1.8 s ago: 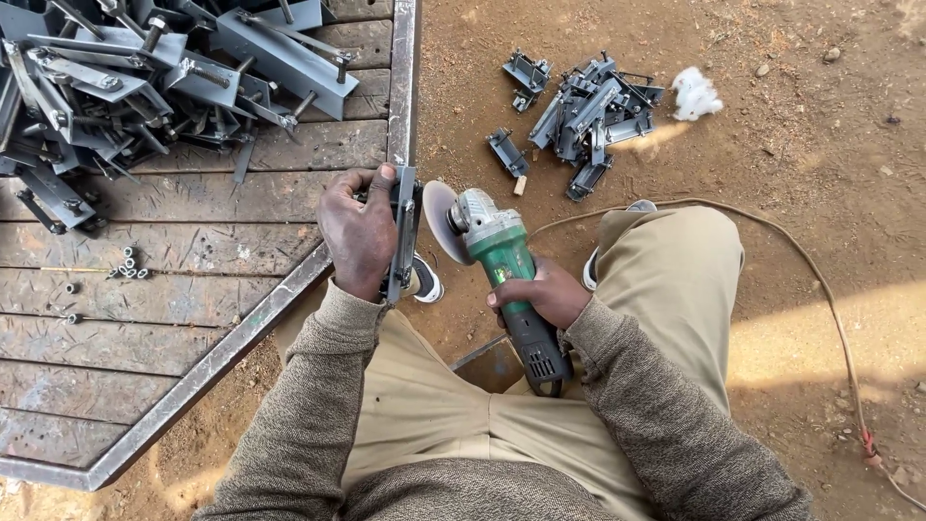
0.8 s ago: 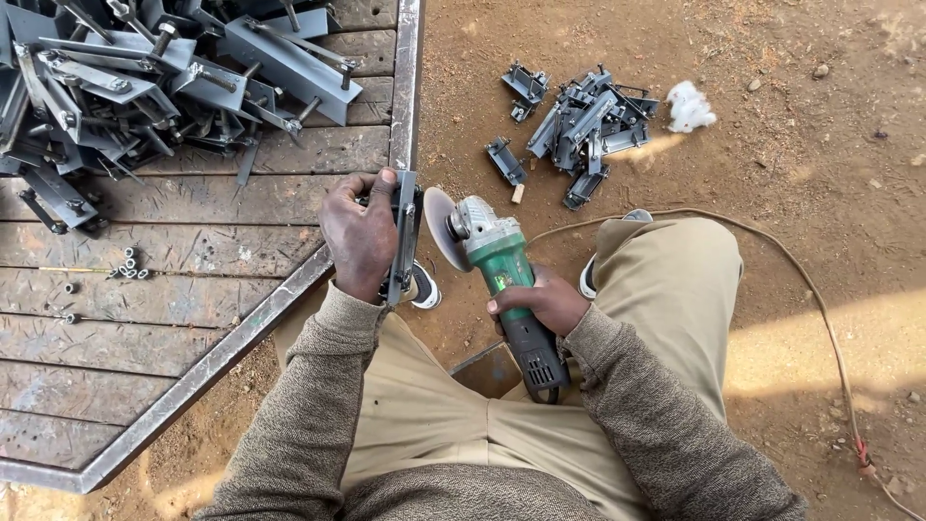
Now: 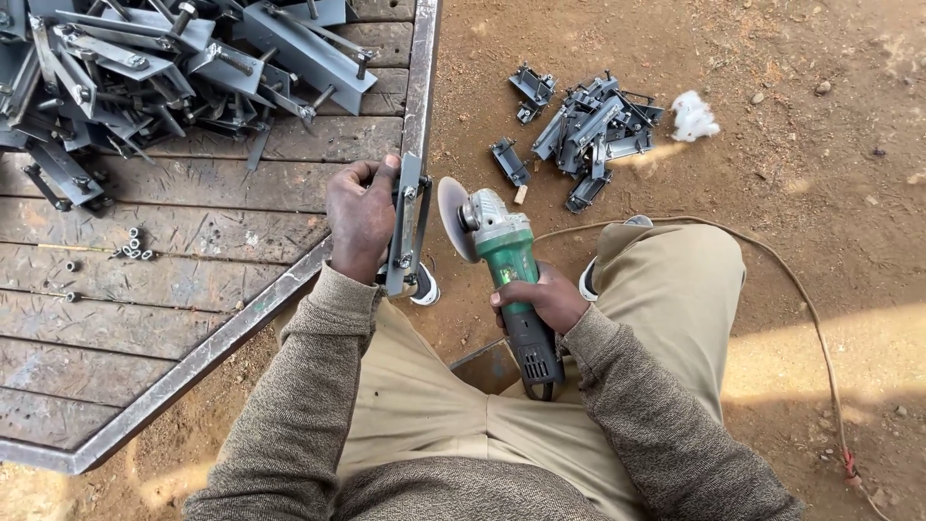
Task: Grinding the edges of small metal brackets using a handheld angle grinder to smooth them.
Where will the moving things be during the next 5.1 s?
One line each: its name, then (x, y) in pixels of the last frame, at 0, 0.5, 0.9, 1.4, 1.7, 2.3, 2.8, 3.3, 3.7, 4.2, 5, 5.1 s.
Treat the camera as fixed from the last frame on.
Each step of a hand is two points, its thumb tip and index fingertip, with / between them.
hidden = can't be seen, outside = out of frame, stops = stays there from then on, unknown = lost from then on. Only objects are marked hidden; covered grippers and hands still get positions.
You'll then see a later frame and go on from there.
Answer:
green and black angle grinder: (512, 269) (514, 265) (525, 264) (521, 262) (517, 259) (516, 258) (523, 257) (533, 254) (540, 247) (560, 234) (554, 243) (555, 243)
gray metal bracket with bolts: (407, 224) (400, 226) (371, 185) (377, 179) (376, 175) (376, 180) (376, 180) (384, 177) (415, 194) (418, 214) (431, 221) (430, 222)
left hand: (399, 156)/(407, 171) (418, 167)/(421, 177) (429, 198)/(424, 199) (423, 218)/(425, 211) (421, 216)/(424, 212) (416, 216)/(405, 180) (338, 199)/(351, 173) (360, 204)/(394, 164) (373, 187)/(391, 167) (415, 188)/(413, 193) (413, 199)/(424, 194) (402, 201)/(415, 196)
right hand: (497, 304)/(500, 292) (494, 299)/(498, 287) (505, 296)/(510, 287) (498, 299)/(506, 285) (494, 295)/(502, 284) (491, 292)/(499, 280) (504, 288)/(511, 282) (505, 284)/(515, 274) (512, 273)/(518, 271) (538, 263)/(530, 251) (531, 276)/(529, 256) (523, 274)/(527, 254)

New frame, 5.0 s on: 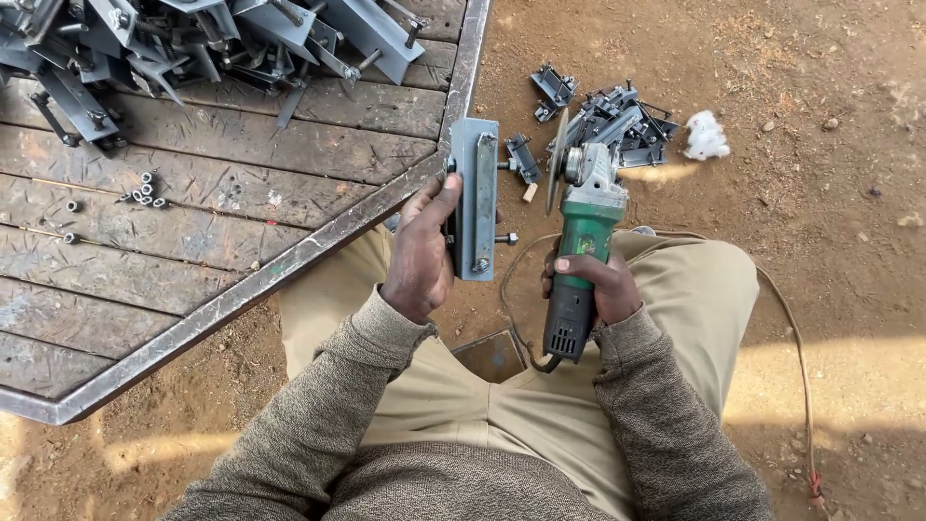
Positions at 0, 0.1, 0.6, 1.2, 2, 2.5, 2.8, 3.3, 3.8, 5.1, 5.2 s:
gray metal bracket with bolts: (475, 200) (471, 201) (480, 209) (504, 215) (505, 217) (504, 217) (506, 221) (501, 219) stops
left hand: (459, 176)/(467, 173) (446, 176)/(455, 175) (468, 188)/(472, 181) (480, 181)/(498, 193) (483, 183)/(499, 198) (482, 186)/(501, 197) (483, 189)/(502, 196) (477, 190)/(496, 194) (478, 191)/(495, 189) (475, 182)/(497, 189) (475, 184)/(497, 190)
right hand: (558, 268)/(555, 249) (552, 265)/(555, 246) (548, 251)/(590, 229) (554, 257)/(593, 236) (560, 259)/(597, 238) (558, 261)/(596, 241) stops

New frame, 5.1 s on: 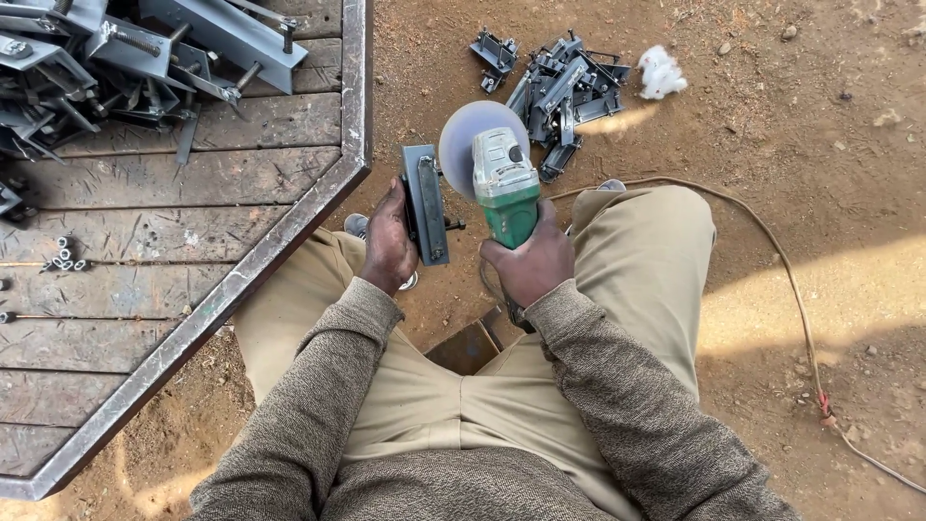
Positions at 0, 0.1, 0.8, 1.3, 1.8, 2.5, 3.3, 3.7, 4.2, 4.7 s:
green and black angle grinder: (509, 214) (512, 213) (516, 210) (521, 208) (521, 210) (526, 208) (520, 220) (526, 220) (537, 221) (540, 224)
gray metal bracket with bolts: (425, 204) (425, 204) (432, 216) (438, 226) (436, 229) (435, 208) (421, 151) (422, 143) (426, 141) (435, 140)
left hand: (392, 176)/(418, 178) (392, 178)/(418, 180) (409, 184)/(433, 198) (423, 193)/(442, 216) (425, 193)/(440, 216) (410, 181)/(431, 189) (418, 128)/(410, 126) (413, 123)/(410, 121) (425, 121)/(418, 118) (435, 129)/(430, 121)
right hand: (489, 244)/(526, 215) (490, 245)/(526, 215) (489, 241)/(519, 210) (488, 237)/(522, 208) (488, 239)/(525, 207) (493, 237)/(530, 212) (495, 248)/(533, 224) (499, 247)/(539, 225) (512, 245)/(554, 224) (518, 248)/(557, 230)

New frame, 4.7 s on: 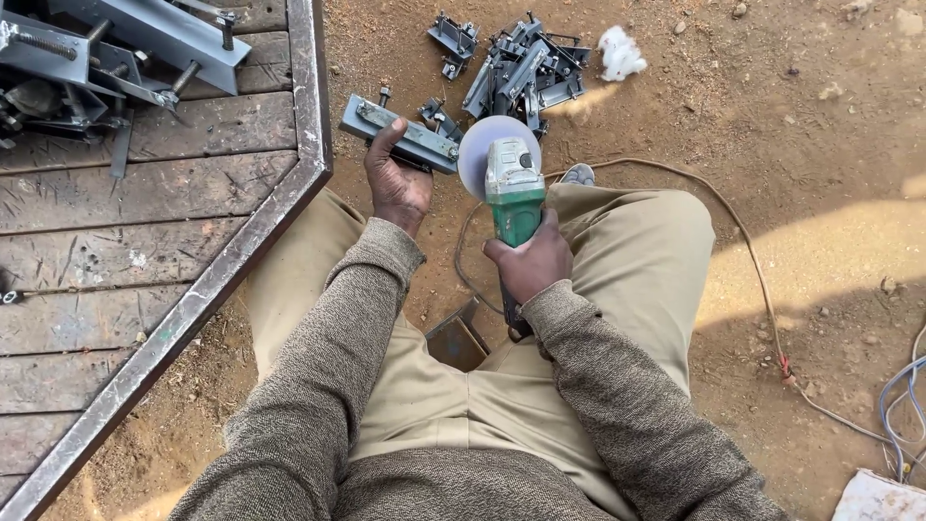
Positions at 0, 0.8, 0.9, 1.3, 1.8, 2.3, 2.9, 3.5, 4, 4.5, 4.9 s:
gray metal bracket with bolts: (401, 135) (403, 136) (402, 137) (406, 138) (401, 129) (398, 133) (398, 147) (412, 139) (406, 144) (401, 143) (418, 145)
left hand: (400, 124)/(394, 115) (392, 123)/(390, 112) (390, 125)/(388, 114) (402, 125)/(398, 111) (395, 123)/(386, 110) (381, 118)/(380, 113) (384, 122)/(385, 127) (392, 127)/(397, 137) (391, 131)/(383, 145) (381, 129)/(378, 142) (385, 142)/(393, 147)

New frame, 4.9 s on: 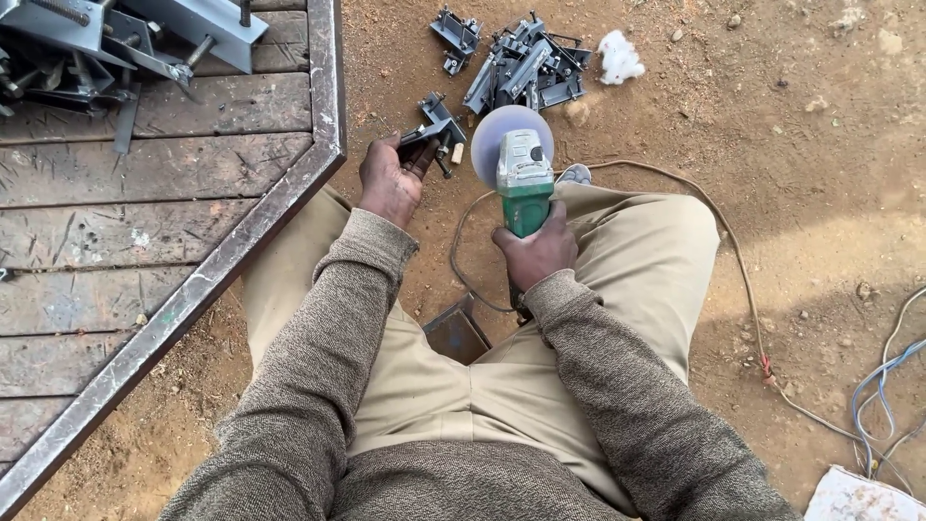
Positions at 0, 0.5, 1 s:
gray metal bracket with bolts: (427, 136) (411, 146) (430, 144)
left hand: (393, 132)/(401, 137) (395, 135)/(392, 146) (414, 140)/(410, 150)

